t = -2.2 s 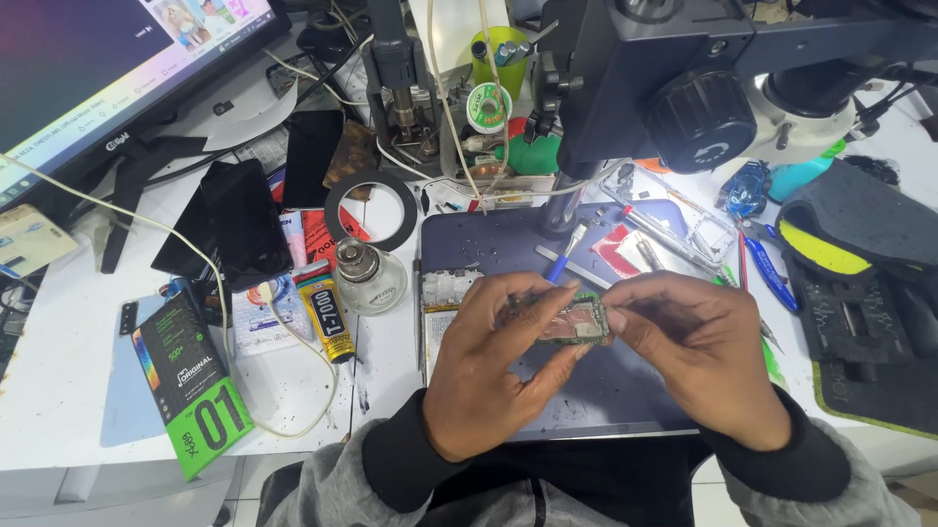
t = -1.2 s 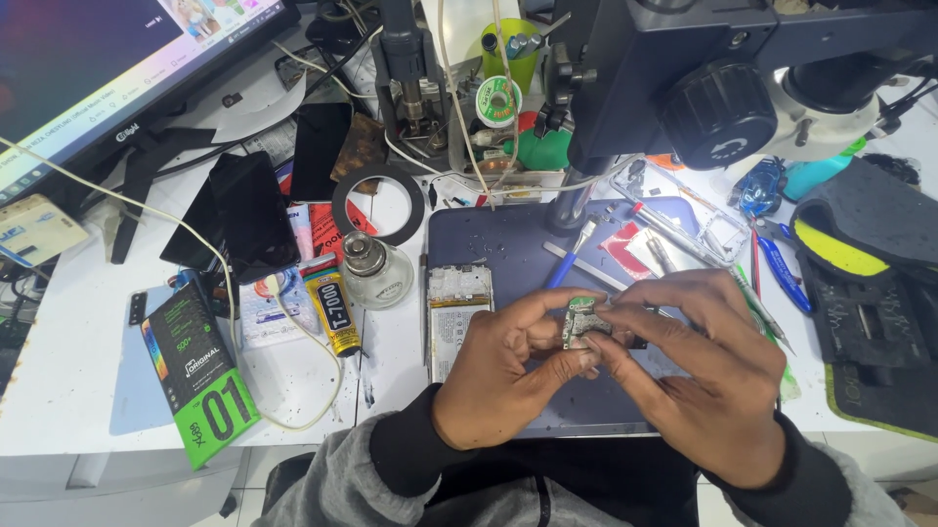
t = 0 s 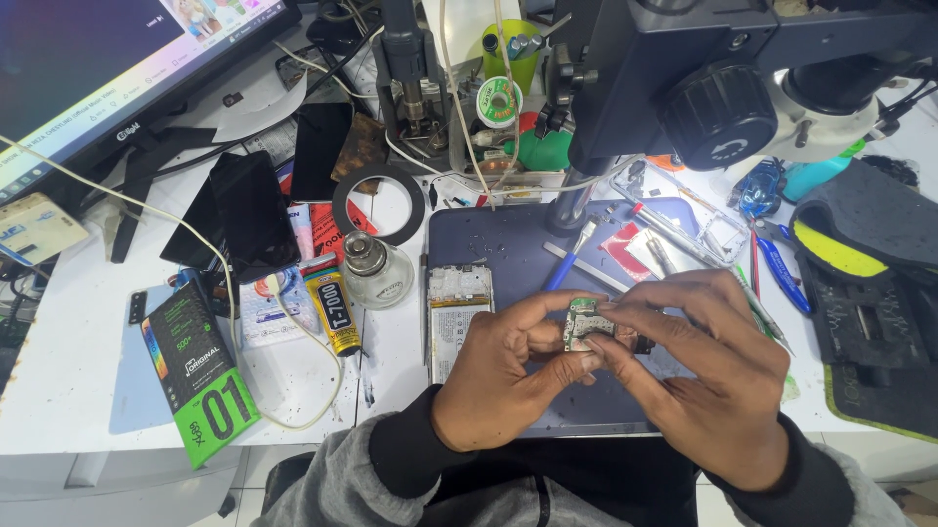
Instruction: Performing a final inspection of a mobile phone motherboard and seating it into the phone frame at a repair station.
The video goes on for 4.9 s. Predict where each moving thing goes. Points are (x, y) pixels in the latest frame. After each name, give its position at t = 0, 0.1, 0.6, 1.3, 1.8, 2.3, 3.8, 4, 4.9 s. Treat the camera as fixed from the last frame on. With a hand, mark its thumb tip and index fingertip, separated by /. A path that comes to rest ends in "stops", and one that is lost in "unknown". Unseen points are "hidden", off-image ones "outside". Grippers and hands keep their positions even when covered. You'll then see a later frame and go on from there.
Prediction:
green phone motherboard: (598, 325) (598, 325) (606, 314) (610, 313) (613, 314) (605, 318) (615, 321) (617, 324) (612, 318)
left hand: (599, 359)/(606, 300) (599, 359)/(604, 298) (589, 341)/(576, 289) (560, 320)/(572, 301) (563, 322)/(579, 307) (555, 325)/(555, 307) (568, 336)/(585, 330) (566, 336)/(585, 332) (564, 328)/(575, 313)
right hand: (594, 337)/(608, 309) (592, 339)/(610, 310) (614, 320)/(603, 296) (621, 314)/(613, 293) (624, 312)/(616, 293) (612, 321)/(607, 303) (624, 319)/(618, 311) stops

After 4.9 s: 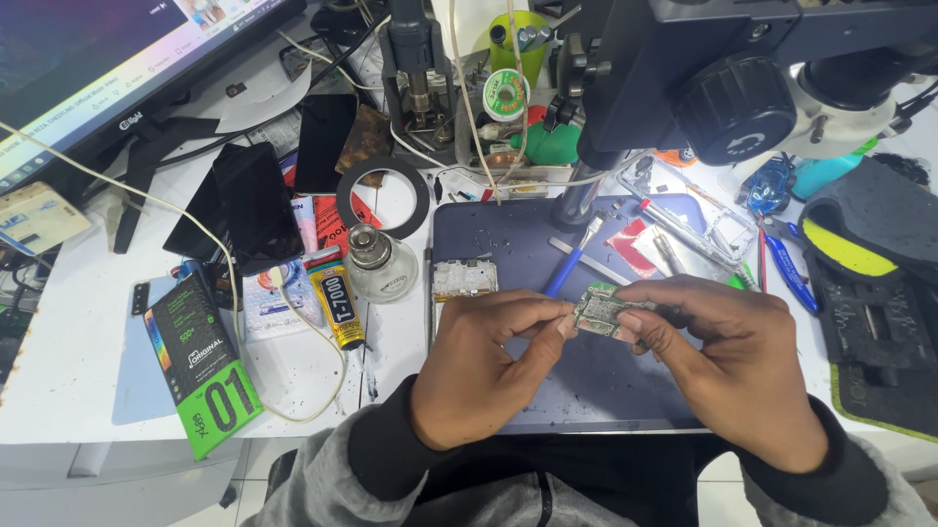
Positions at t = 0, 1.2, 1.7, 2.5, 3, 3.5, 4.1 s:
green phone motherboard: (616, 315) (592, 316) (619, 297) (609, 312) (599, 306) (464, 263) (514, 297)
left hand: (567, 324)/(578, 310) (547, 312)/(561, 307) (562, 308)/(578, 303) (569, 316)/(578, 310) (582, 319)/(577, 303) (458, 275)/(426, 251) (492, 306)/(477, 299)
right hand: (624, 318)/(620, 301) (605, 321)/(597, 304) (639, 294)/(640, 266) (617, 318)/(608, 308) (641, 307)/(620, 291) (759, 265)/(763, 273) (684, 269)/(696, 256)

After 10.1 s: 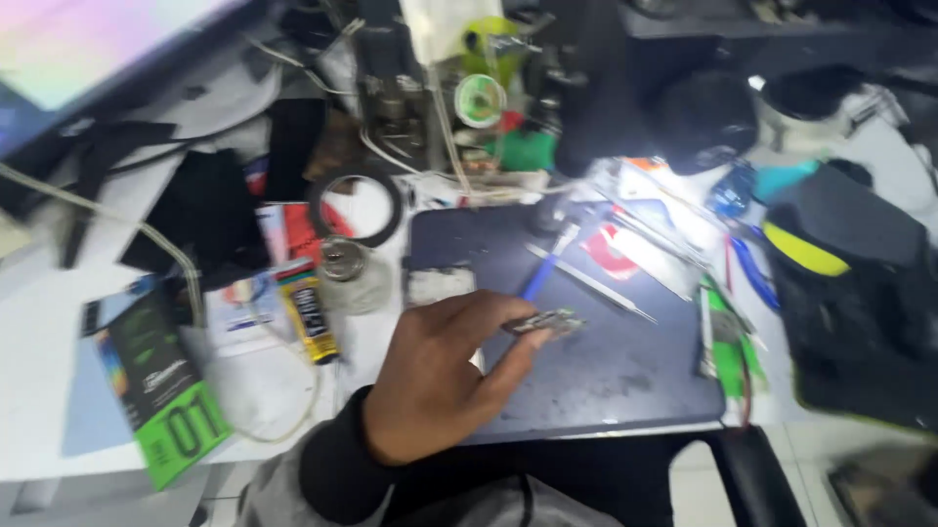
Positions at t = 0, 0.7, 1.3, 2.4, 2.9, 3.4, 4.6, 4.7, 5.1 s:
green phone motherboard: (542, 322) (560, 359) (574, 364) (562, 340) (545, 346) (555, 345) (568, 326) stops
left hand: (542, 338)/(531, 316) (556, 345)/(550, 358) (558, 356)/(544, 336) (580, 368)/(572, 347) (548, 367)/(557, 321) (561, 369)/(560, 310) (525, 338)/(548, 301) (525, 337)/(549, 300) (536, 335)/(551, 306)

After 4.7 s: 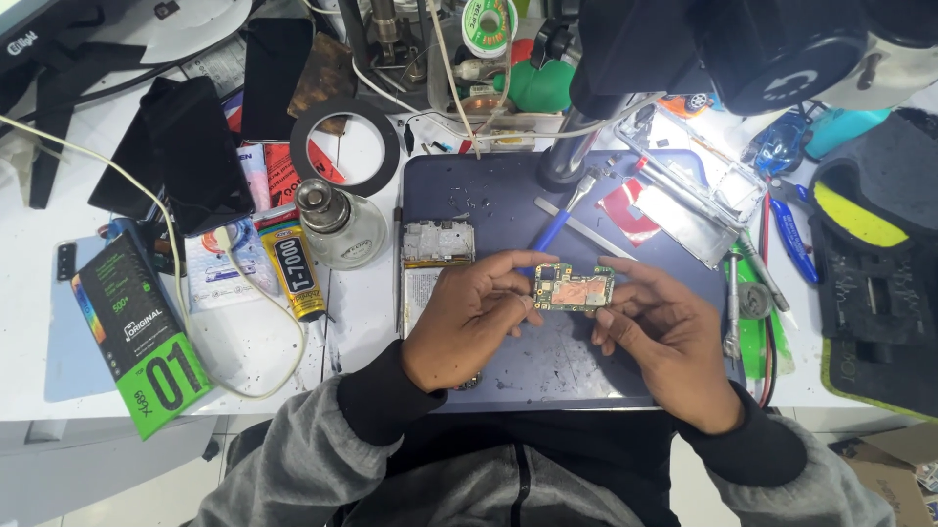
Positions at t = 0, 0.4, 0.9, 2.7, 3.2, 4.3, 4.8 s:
green phone motherboard: (573, 288) (572, 290) (565, 300) (591, 267) (576, 285) (568, 299) (569, 298)
left hand: (524, 299)/(554, 258) (536, 298)/(556, 265) (549, 307)/(556, 279) (540, 318)/(553, 275) (540, 314)/(550, 276) (565, 328)/(575, 269) (567, 323)/(579, 265)
right hand: (602, 316)/(602, 258) (599, 318)/(600, 260) (588, 327)/(588, 273) (626, 283)/(619, 238) (605, 294)/(604, 254) (603, 315)/(598, 272) (594, 329)/(601, 264)

